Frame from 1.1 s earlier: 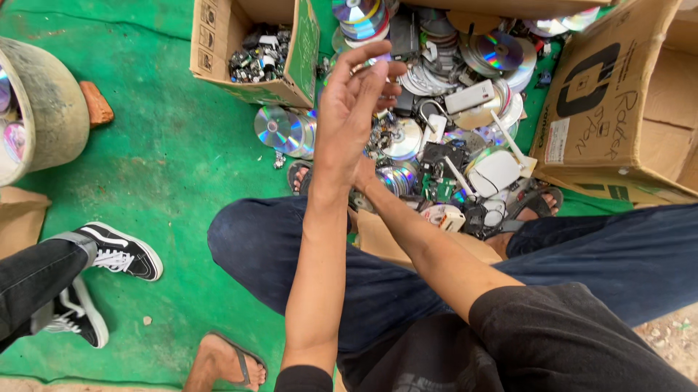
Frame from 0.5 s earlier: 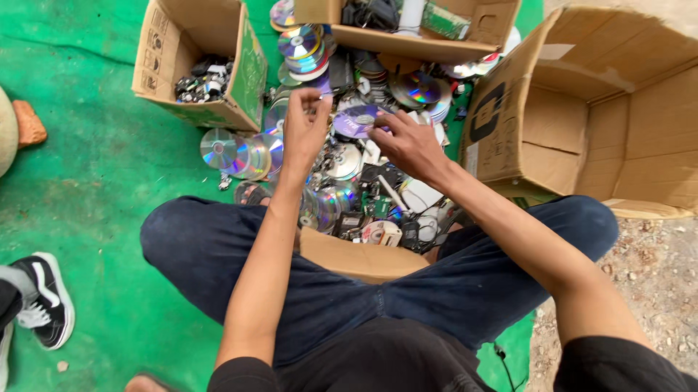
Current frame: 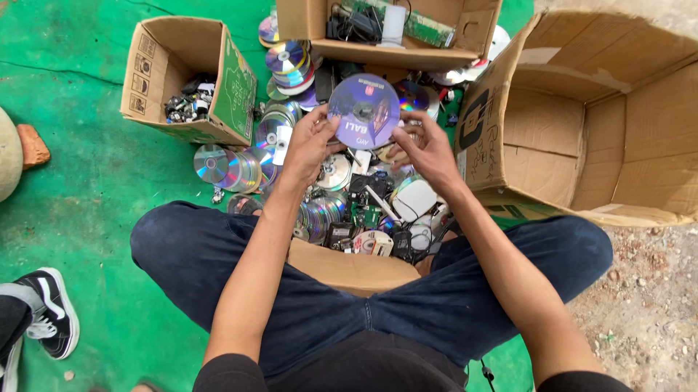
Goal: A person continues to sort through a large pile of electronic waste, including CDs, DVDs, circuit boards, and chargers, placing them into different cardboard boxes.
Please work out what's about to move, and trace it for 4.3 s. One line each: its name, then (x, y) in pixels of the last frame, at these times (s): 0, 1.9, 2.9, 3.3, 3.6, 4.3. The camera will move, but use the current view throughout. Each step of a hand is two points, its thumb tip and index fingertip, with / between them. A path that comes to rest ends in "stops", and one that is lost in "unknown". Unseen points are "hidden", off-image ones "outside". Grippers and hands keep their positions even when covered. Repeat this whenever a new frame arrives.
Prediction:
purple BALI disc: (363, 111) (553, 141) hidden hidden hidden hidden
left hand: (336, 121)/(338, 110) (387, 143)/(380, 125) (340, 123)/(337, 113) (317, 127)/(318, 114) (314, 123)/(316, 108) (318, 123)/(322, 113)
right hand: (399, 130)/(398, 116) (577, 120)/(573, 127) unknown

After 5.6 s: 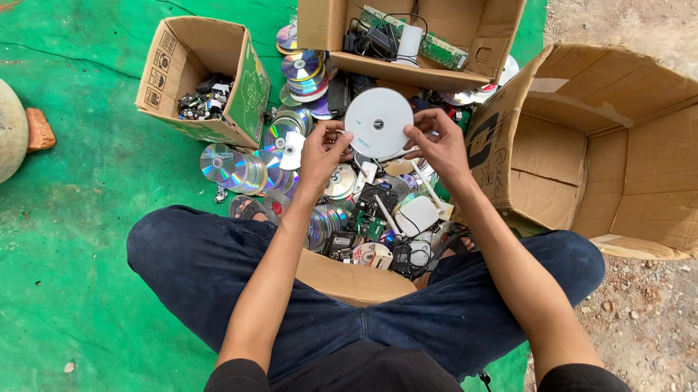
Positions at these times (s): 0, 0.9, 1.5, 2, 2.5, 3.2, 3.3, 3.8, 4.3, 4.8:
white label disc: (378, 124) (387, 120) (596, 159) (513, 196) hidden hidden hidden hidden hidden hidden
colorful Mickey Mouse cartoon disc: hidden hidden hidden hidden hidden hidden hidden (349, 184) (386, 148) (391, 130)
left hand: (351, 133)/(346, 127) (344, 120)/(345, 111) (392, 161)/(391, 151) (391, 166)/(385, 159) (367, 142)/(362, 133) (334, 137)/(335, 128) (336, 136)/(337, 127) (337, 140)/(336, 135) (358, 144)/(357, 138) (361, 134)/(358, 124)
right hand: (406, 128)/(414, 120) (421, 122)/(422, 122) (589, 152)/(588, 160) (504, 197)/(500, 178) (441, 162)/(421, 149) (350, 205)/(351, 204) (348, 208)/(350, 205) (362, 190)/(365, 192) (426, 157)/(420, 138) (424, 139)/(426, 131)

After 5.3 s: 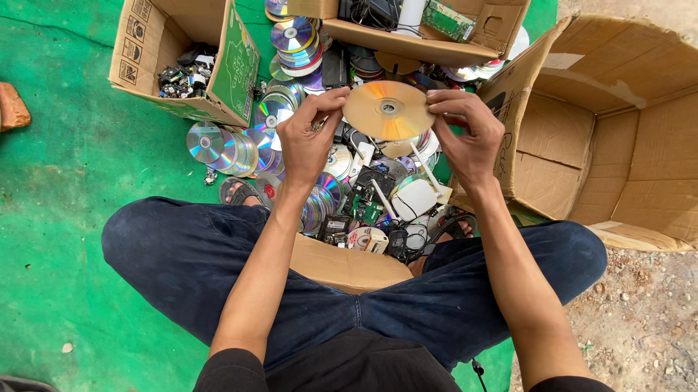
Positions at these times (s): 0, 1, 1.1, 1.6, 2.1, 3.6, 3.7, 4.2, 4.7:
colorful Mickey Mouse cartoon disc: (388, 109) (629, 129) (592, 147) (500, 178) hidden hidden hidden hidden hidden
white disc with red, purple and teal stripes: hidden hidden hidden hidden hidden (375, 143) (378, 140) (394, 130) (406, 134)
left hand: (347, 105)/(347, 103) (389, 152)/(385, 123) (390, 153)/(384, 130) (400, 153)/(391, 132) (368, 123)/(355, 103) (351, 130)/(351, 118) (352, 128)/(352, 115) (358, 130)/(359, 115) (358, 121)/(360, 118)
right hand: (426, 110)/(430, 110) (640, 120)/(637, 114) (599, 141)/(594, 134) (498, 182)/(495, 168) (464, 104)/(450, 94) (419, 164)/(412, 148) (423, 154)/(424, 133) (423, 138)/(427, 128) (448, 132)/(457, 132)

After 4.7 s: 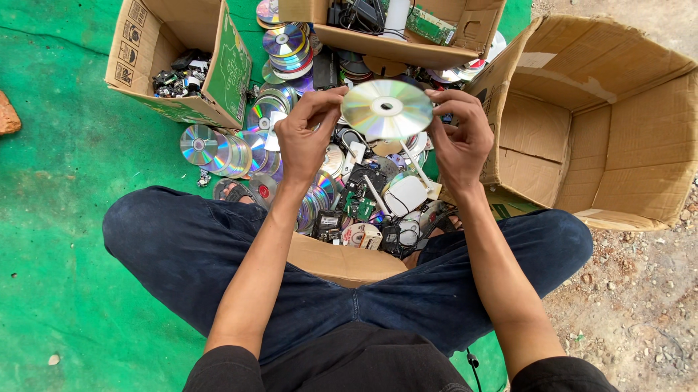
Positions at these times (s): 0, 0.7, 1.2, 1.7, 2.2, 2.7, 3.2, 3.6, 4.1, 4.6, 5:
white disc with red, purple and teal stripes: (386, 107) (434, 125) (511, 155) (477, 178) stops
light blue picture disc: hidden hidden hidden hidden hidden hidden (349, 140) (369, 118) (375, 115) (381, 126) (438, 122)
left hand: (343, 104)/(344, 99) (385, 130)/(384, 116) (395, 139)/(392, 128) (388, 124)/(384, 116) (320, 106)/(322, 99) (303, 103)/(307, 92) (329, 119)/(323, 119) (344, 117)/(336, 102) (351, 107)/(342, 97) (351, 102)/(349, 89) (388, 126)/(388, 103)
right hand: (426, 111)/(435, 109) (484, 105)/(481, 86) (542, 143)/(530, 135) (519, 129)/(517, 112) (352, 161)/(351, 159) (336, 173)/(341, 179) (384, 151)/(378, 148) (410, 136)/(414, 110) (409, 129)/(414, 119) (427, 130)/(426, 136) (468, 98)/(466, 71)

